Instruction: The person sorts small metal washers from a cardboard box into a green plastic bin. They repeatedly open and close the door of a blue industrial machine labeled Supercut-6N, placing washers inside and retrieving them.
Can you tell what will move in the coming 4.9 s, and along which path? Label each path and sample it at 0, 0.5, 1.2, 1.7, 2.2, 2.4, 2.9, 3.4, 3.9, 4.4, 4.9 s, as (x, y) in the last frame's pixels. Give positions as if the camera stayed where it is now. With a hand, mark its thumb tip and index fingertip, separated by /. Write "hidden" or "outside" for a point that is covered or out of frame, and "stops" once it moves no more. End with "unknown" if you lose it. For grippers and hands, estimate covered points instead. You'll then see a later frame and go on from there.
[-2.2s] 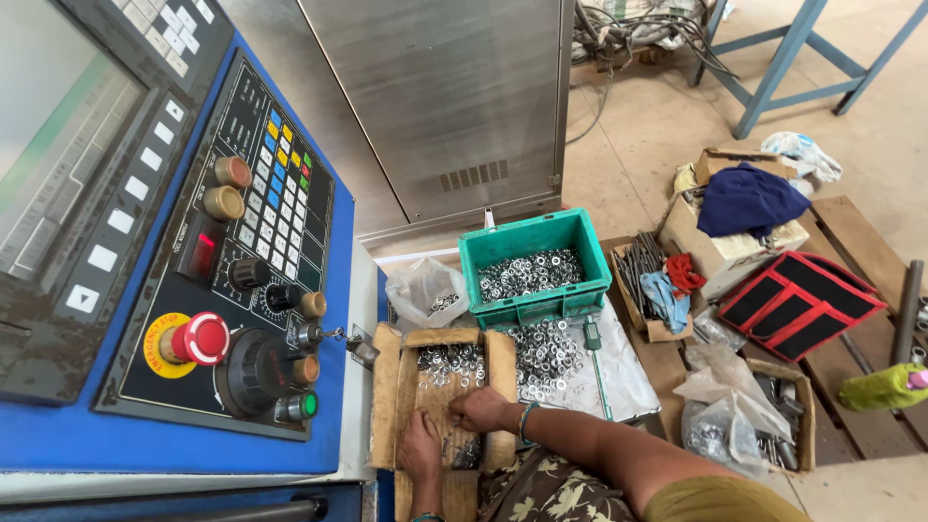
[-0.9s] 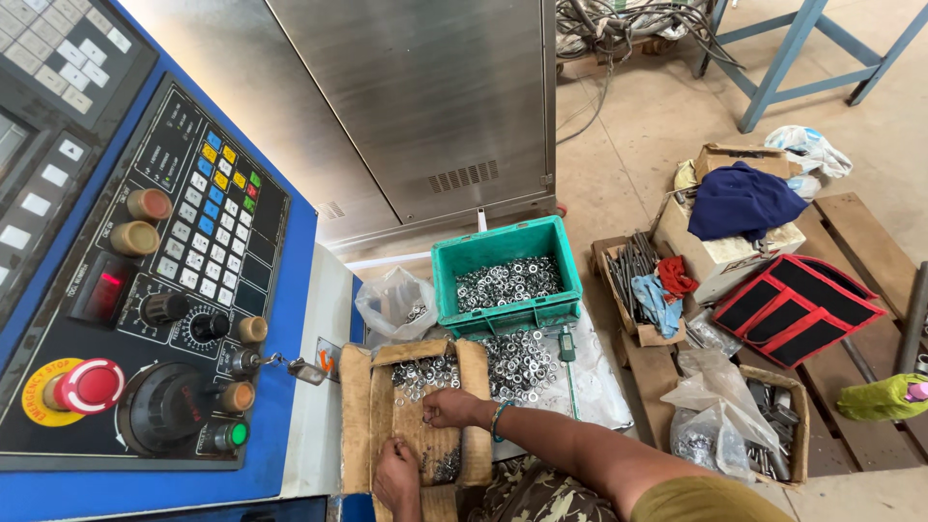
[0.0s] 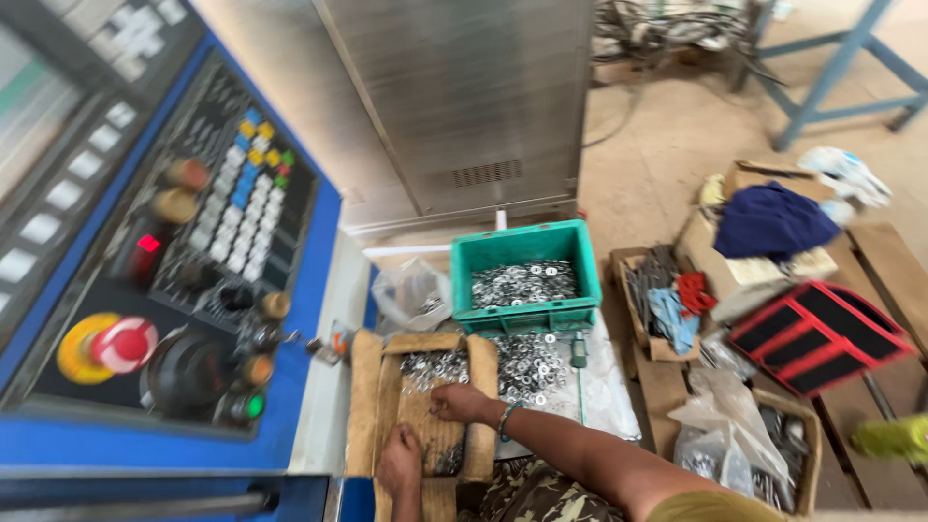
small metal washer: (434, 405) (439, 411) (413, 405) (342, 483) outside outside outside outside (153, 491) outside outside
left hand: (409, 428)/(404, 428) (408, 433)/(402, 424) (346, 501)/(340, 486) outside outside outside outside outside outside outside outside
right hand: (435, 418)/(434, 408) (438, 416)/(429, 410) (407, 398)/(405, 395) (348, 479)/(342, 479) outside outside outside outside (155, 505)/(161, 490) outside outside

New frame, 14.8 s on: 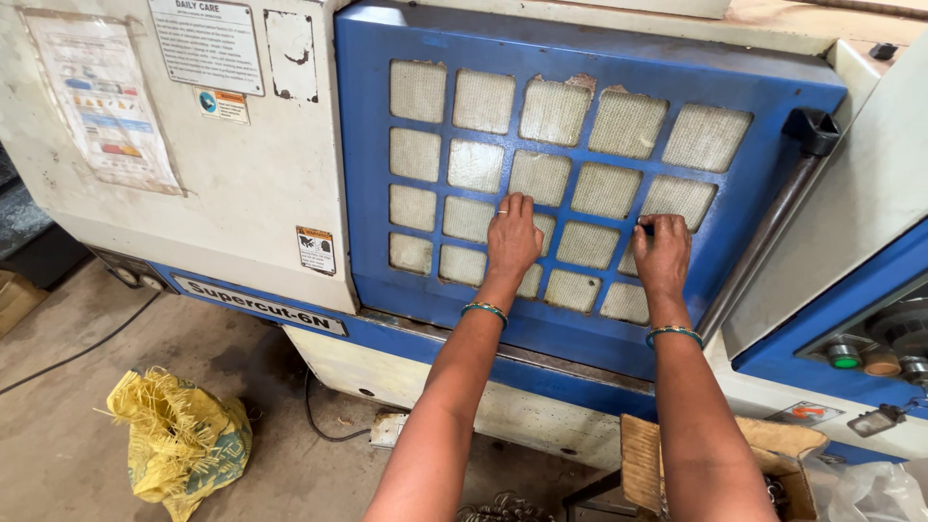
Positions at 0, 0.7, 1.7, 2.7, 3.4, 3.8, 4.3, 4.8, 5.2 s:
blue sliding machine door with grid window: (538, 196) (538, 196) (538, 196) (542, 184) (420, 164) (440, 168) (451, 193) (431, 200) (443, 203)
small metal washer: (642, 222) (638, 223) (626, 228) (628, 234) (483, 253) (486, 343) (538, 321) (531, 275) (523, 248)
left hand: (533, 227)/(527, 198) (522, 229)/(520, 196) (512, 234)/(509, 199) (513, 232)/(516, 196) (642, 190)/(604, 163) (559, 166)/(536, 158) (479, 151)/(454, 143) (415, 178)/(393, 174) (420, 182)/(397, 178)
right hand: (637, 230)/(645, 223) (632, 230)/(641, 223) (622, 234)/(631, 226) (624, 243)/(633, 235) (485, 258)/(486, 251) (485, 356)/(486, 347) (541, 327)/(540, 323) (530, 275)/(531, 273) (521, 251)/(524, 248)

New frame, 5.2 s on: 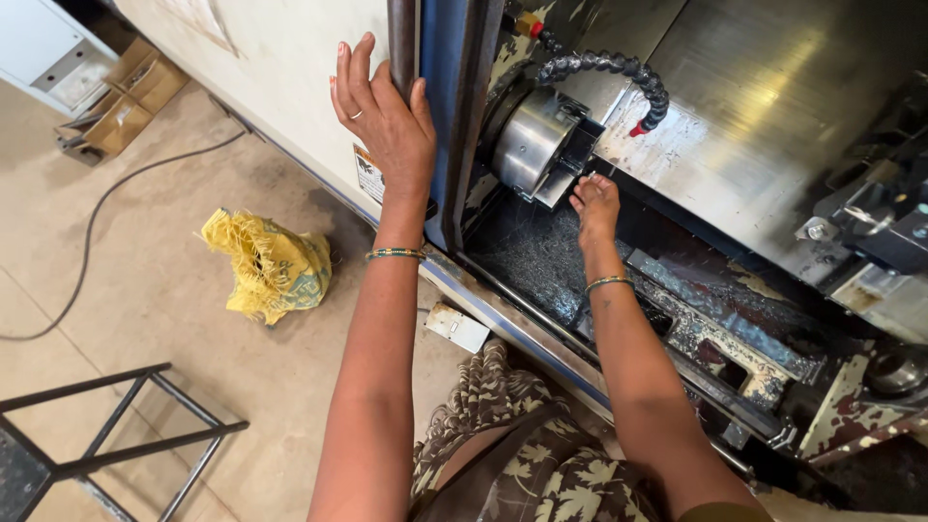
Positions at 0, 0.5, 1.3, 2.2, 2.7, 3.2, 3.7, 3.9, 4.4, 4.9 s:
left hand: (421, 75)/(393, 61) (413, 81)/(383, 67) (405, 82)/(376, 66) (399, 83)/(372, 69) stops
right hand: (584, 181)/(590, 178) (583, 176)/(587, 173) (577, 171)/(577, 174) (573, 171)/(578, 170) (576, 171)/(575, 175) (574, 179)/(577, 179) (572, 177)/(576, 172) (573, 180)/(577, 176) (571, 199)/(580, 175) (570, 203)/(581, 178)

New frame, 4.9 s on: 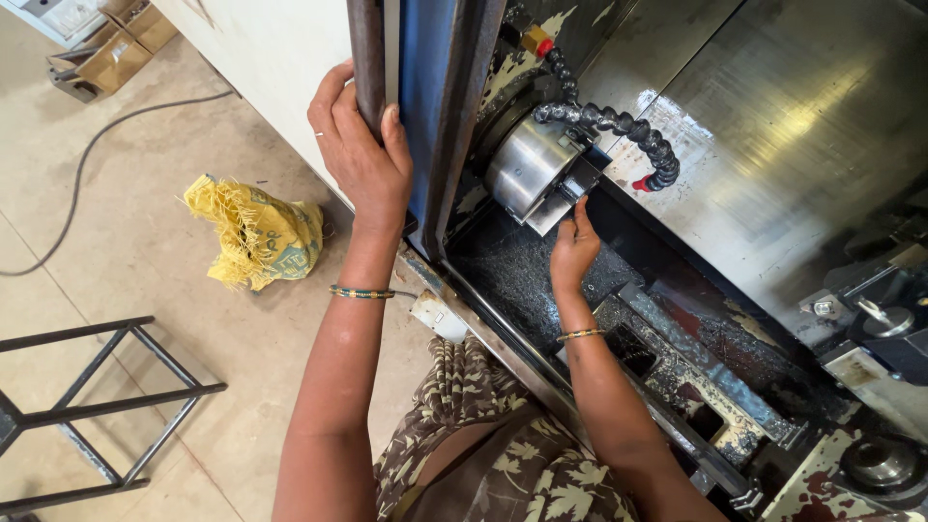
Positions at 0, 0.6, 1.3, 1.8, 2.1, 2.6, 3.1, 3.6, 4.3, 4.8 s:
blue sliding machine door with grid window: (426, 123) (420, 123) (425, 111) (453, 70) (483, 33) (549, 97) (598, 141) (654, 148) (606, 128) (606, 128)
small metal washer: (579, 193) (581, 192) (569, 173) hidden hidden hidden hidden hidden hidden hidden
left hand: (392, 100)/(363, 81) (386, 107)/(360, 85) (396, 90)/(383, 89) (458, 121)/(449, 111) (541, 190)/(547, 185) (710, 348)/(709, 344) (817, 457)/(809, 457) (826, 467)/(818, 456) outside outside
right hand: (568, 220)/(582, 196) (570, 222)/(583, 197) (578, 196)/(580, 179) (608, 224)/(617, 207) (683, 306)/(707, 291) outside outside outside outside outside

